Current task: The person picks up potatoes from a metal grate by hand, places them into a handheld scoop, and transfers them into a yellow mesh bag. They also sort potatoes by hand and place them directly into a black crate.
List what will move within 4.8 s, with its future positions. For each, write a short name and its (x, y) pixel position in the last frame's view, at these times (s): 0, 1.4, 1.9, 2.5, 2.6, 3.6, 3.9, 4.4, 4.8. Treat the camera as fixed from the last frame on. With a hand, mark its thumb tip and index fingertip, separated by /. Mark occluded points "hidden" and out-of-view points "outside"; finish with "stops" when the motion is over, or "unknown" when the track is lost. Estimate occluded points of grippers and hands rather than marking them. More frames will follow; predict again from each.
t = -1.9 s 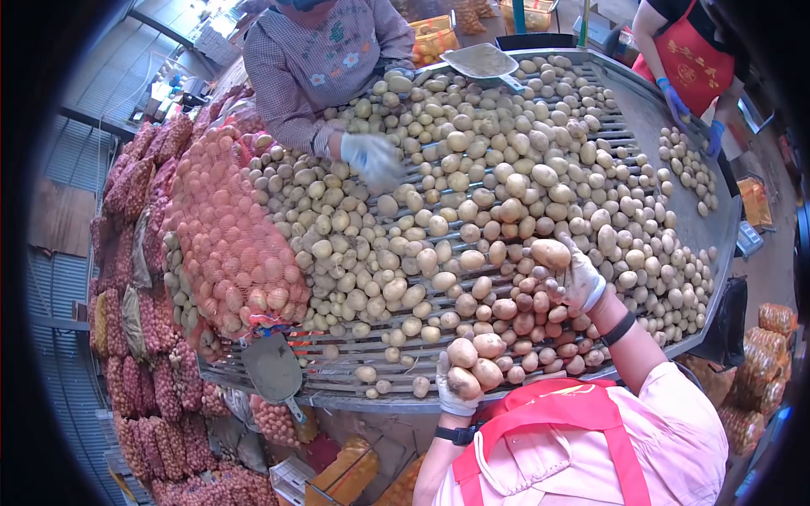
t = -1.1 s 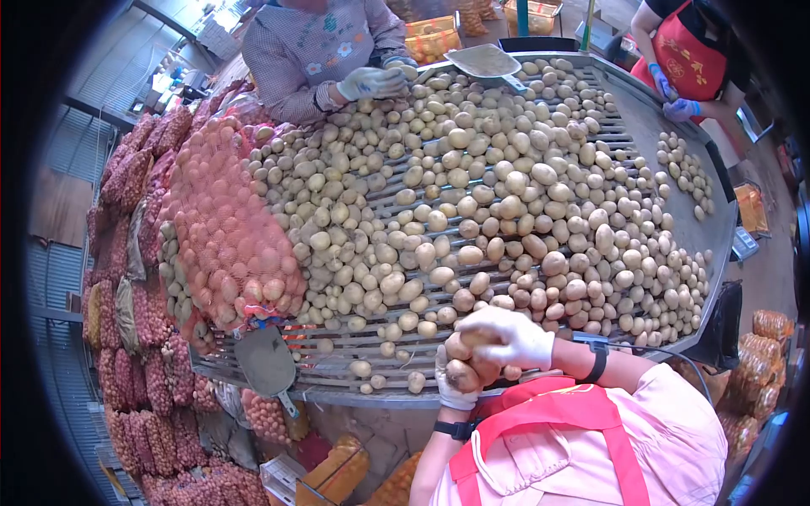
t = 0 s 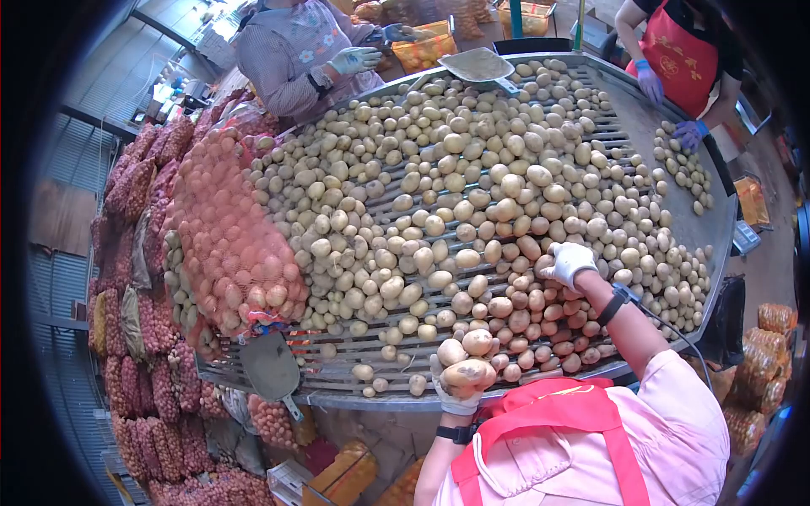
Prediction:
handful of large potatoes: (466, 354) (384, 478) outside hidden hidden hidden hidden hidden hidden
large oblong potato: (466, 373) (396, 486) outside hidden hidden hidden hidden hidden hidden
pair of long potatoes: (547, 266) (424, 416) (367, 481) outside outside hidden hidden hidden hidden
left hand: (428, 358)/(458, 334) (366, 490)/(367, 468) outside outside outside (321, 505)/(323, 499) (355, 451)/(364, 443) (368, 381)/(361, 375) (385, 353)/(386, 347)
right hand: (546, 274)/(554, 256) (416, 403)/(406, 405) (352, 475)/(358, 474) outside outside (392, 455)/(392, 452) (469, 414)/(462, 411) (601, 332)/(589, 324) (585, 352)/(570, 343)

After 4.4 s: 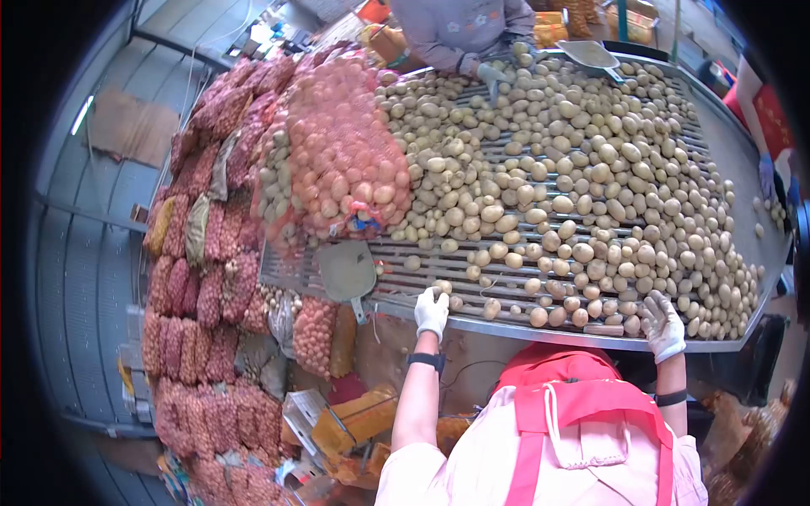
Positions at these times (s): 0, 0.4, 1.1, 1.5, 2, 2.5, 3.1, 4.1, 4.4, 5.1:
small handful of potatoes: hidden hidden (593, 296) (586, 297) (597, 297) (586, 317) (615, 331) (601, 334) (609, 337) hidden
round pale potato: hidden hidden hidden (532, 223) (572, 254) (591, 283) (626, 302) (602, 304) (615, 306) (672, 448)
left hand: (445, 296)/(439, 289) (472, 270)/(473, 266) (517, 231)/(508, 218) (521, 213)/(545, 217) (568, 248)/(582, 245) (572, 274)/(584, 255) (582, 278)/(590, 270) (589, 293)/(592, 297) (575, 290)/(576, 292) (576, 280)/(576, 283)
right hand: (663, 298)/(653, 291) (649, 306)/(637, 298) (601, 276)/(586, 280) (584, 277)/(575, 248) (610, 281)/(591, 265) (589, 292)/(580, 274) (614, 317)/(622, 288) (592, 324)/(597, 292) (602, 326)/(608, 294) (684, 454)/(681, 451)

